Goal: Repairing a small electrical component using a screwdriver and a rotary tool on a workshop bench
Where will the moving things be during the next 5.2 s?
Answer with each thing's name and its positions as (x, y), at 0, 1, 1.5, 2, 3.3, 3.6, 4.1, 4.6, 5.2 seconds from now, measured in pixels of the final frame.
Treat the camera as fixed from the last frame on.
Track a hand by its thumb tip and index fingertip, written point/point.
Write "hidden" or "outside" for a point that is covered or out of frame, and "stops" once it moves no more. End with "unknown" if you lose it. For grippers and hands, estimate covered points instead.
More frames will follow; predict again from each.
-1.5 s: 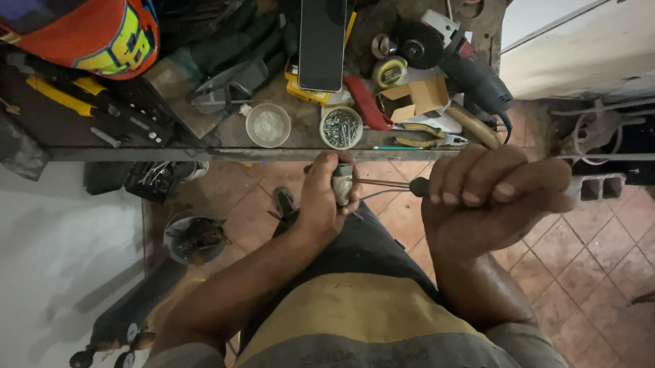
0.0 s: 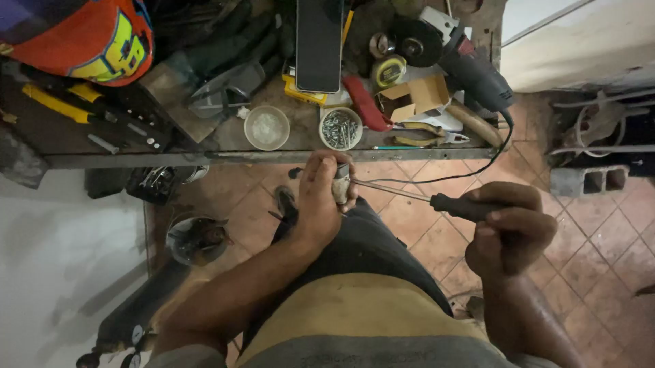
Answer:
black-handled screwdriver: (440, 202) (425, 205) (420, 207) (416, 201) (410, 204) (408, 205) (404, 202) (403, 202) (400, 196)
left hand: (331, 158)/(345, 164) (326, 167)/(342, 169) (326, 169)/(341, 170) (325, 170)/(343, 168) (321, 169)/(339, 165) (323, 167)/(339, 167) (322, 166)/(335, 164) (321, 163)/(337, 163) (320, 161)/(339, 163)
right hand: (490, 222)/(504, 217) (464, 229)/(470, 201) (457, 234)/(459, 205) (443, 222)/(451, 195) (448, 223)/(448, 200) (446, 222)/(445, 202) (431, 219)/(437, 192) (436, 216)/(440, 193) (440, 211)/(437, 194)

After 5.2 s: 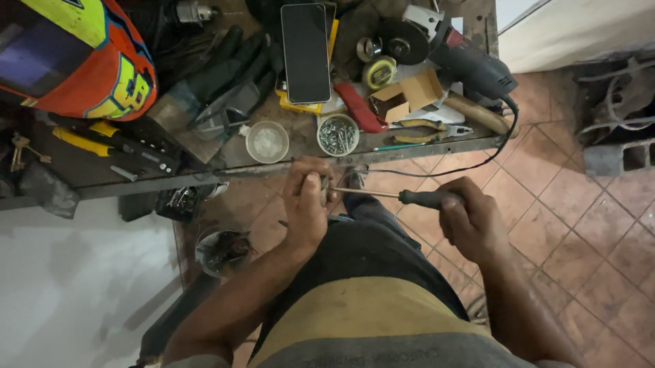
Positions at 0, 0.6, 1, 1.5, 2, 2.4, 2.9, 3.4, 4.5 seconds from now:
black-handled screwdriver: (405, 196) (404, 199) (401, 198) (397, 201) (393, 198) (374, 170) (238, 108) stops
off-white electrical plug: (324, 189) (323, 190) (320, 189) (317, 191) (314, 189) (283, 201) (341, 277) (359, 285) (578, 309)
black extension cord with socket: hidden hidden hidden hidden hidden hidden hidden (414, 226) (581, 284)
left hand: (310, 172)/(330, 171) (307, 172)/(326, 172) (310, 174)/(327, 176) (304, 173)/(321, 173) (301, 174)/(318, 175) (275, 187)/(285, 183) (349, 284)/(363, 255) (366, 284)/(378, 266) (602, 292)/(595, 272)
right hand: (440, 209)/(436, 192) (443, 208)/(439, 194) (436, 211)/(433, 191) (436, 217)/(431, 192) (414, 218)/(416, 189) (396, 168)/(381, 169) (323, 176)/(302, 194) (432, 293)/(412, 285) (553, 321)/(535, 316)

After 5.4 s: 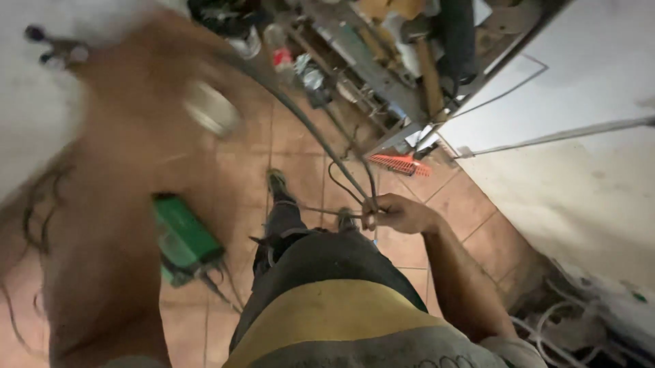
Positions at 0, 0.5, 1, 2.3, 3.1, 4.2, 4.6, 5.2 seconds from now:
off-white electrical plug: (210, 107) (246, 292) (161, 185) hidden hidden (344, 225) (317, 272) (297, 290)
black extension cord with socket: (297, 112) (298, 241) (251, 233) (295, 261) (238, 232) (263, 233) (255, 283) (238, 311)
left hand: (207, 167)/(215, 160) (285, 283)/(282, 284) (198, 229)/(235, 232) (292, 264)/(286, 235) (225, 190)/(243, 213) (250, 257)/(251, 229) (241, 284)/(251, 254) (240, 310)/(243, 289)
right hand: (365, 218)/(363, 223) (292, 206)/(278, 198) (284, 241)/(291, 257) (311, 219)/(314, 221) (284, 306)/(279, 257) (334, 235)/(321, 206) (309, 289)/(310, 247) (287, 302)/(288, 269)

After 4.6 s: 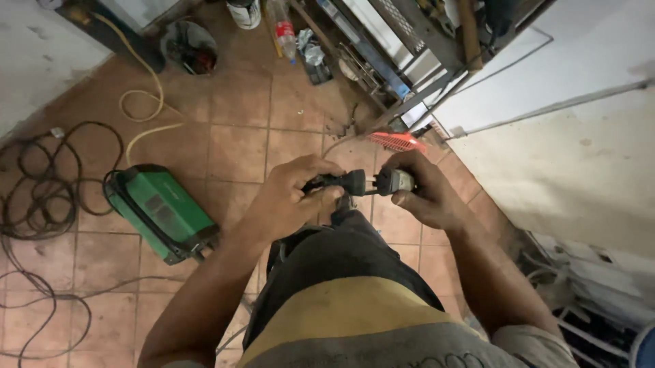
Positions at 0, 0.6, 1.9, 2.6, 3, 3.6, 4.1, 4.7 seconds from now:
off-white electrical plug: (396, 182) (383, 194) (412, 146) (448, 220) (499, 275) (499, 308) outside hidden
angle grinder: (499, 12) (499, 12) outside (418, 96) (452, 228) (452, 285) (425, 315) (442, 332)
black extension cord with socket: (348, 183) (346, 198) (393, 146) (442, 230) (499, 285) (497, 322) outside hidden
left hand: (337, 182)/(342, 157) (352, 194)/(349, 178) (389, 145)/(383, 136) (442, 217)/(429, 216) (496, 286)/(483, 282) (495, 328)/(483, 325) (485, 304)/(463, 299) (481, 325)/(472, 316)
right hand: (392, 196)/(386, 162) (379, 201)/(367, 180) outside (413, 92)/(407, 62) (426, 235)/(399, 207) (410, 284)/(385, 267) (373, 296)/(369, 305) (395, 317)/(386, 317)

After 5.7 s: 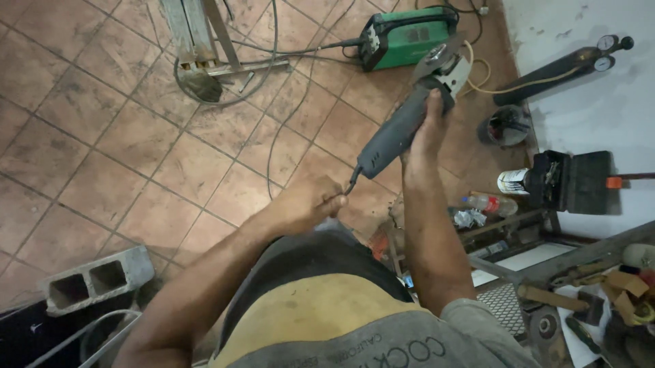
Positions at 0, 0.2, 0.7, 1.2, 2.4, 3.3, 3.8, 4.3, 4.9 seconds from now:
off-white electrical plug: hidden hidden hidden hidden (283, 204) (258, 196) hidden hidden (286, 224)
angle grinder: (407, 118) (407, 117) (439, 105) (442, 100) (459, 125) (454, 130) (467, 159) (539, 265) outside
black extension cord with socket: hidden hidden hidden hidden (270, 200) (263, 204) hidden hidden (294, 231)
left hand: (349, 199)/(337, 211) (335, 187)/(335, 198) (333, 187)/(342, 192) (332, 196)/(320, 210) (260, 157)/(267, 156) (244, 179)/(254, 177) (283, 216)/(289, 221) outside/(351, 360) (364, 357)/(366, 357)
right hand: (435, 89)/(421, 95) (433, 86)/(419, 91) (483, 70)/(448, 72) (490, 72)/(463, 69) (487, 93)/(490, 104) (497, 109)/(457, 102) (512, 150)/(470, 120) (558, 214)/(553, 172) (652, 266)/(614, 147)

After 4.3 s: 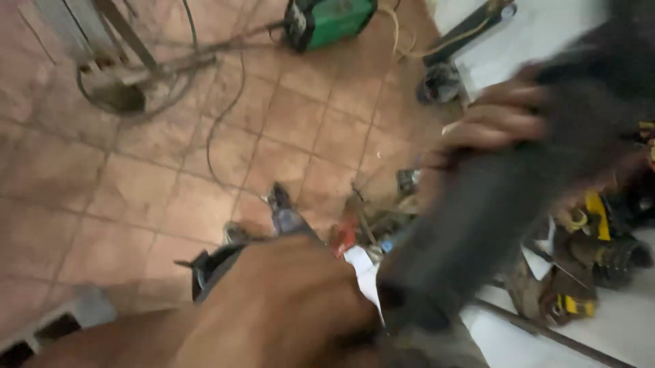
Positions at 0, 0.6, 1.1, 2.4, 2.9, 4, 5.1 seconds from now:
off-white electrical plug: hidden (252, 211) hidden (502, 165) hidden (348, 142) (406, 132)
angle grinder: (512, 184) (582, 275) (507, 133) outside outside (649, 141) (649, 141)
black extension cord with socket: hidden (264, 216) hidden (506, 168) hidden (365, 136) (415, 137)
left hand: (377, 335)/(361, 331) (374, 323)/(374, 323) (365, 196)/(358, 171) (538, 204)/(537, 206) (549, 199)/(533, 190) (348, 147)/(369, 122) (398, 134)/(424, 112)
right hand: (515, 132)/(504, 92) (612, 152)/(561, 44) (498, 125)/(455, 99) (596, 220)/(577, 231) (504, 187)/(505, 188) (545, 66)/(517, 77) (386, 147)/(400, 123)

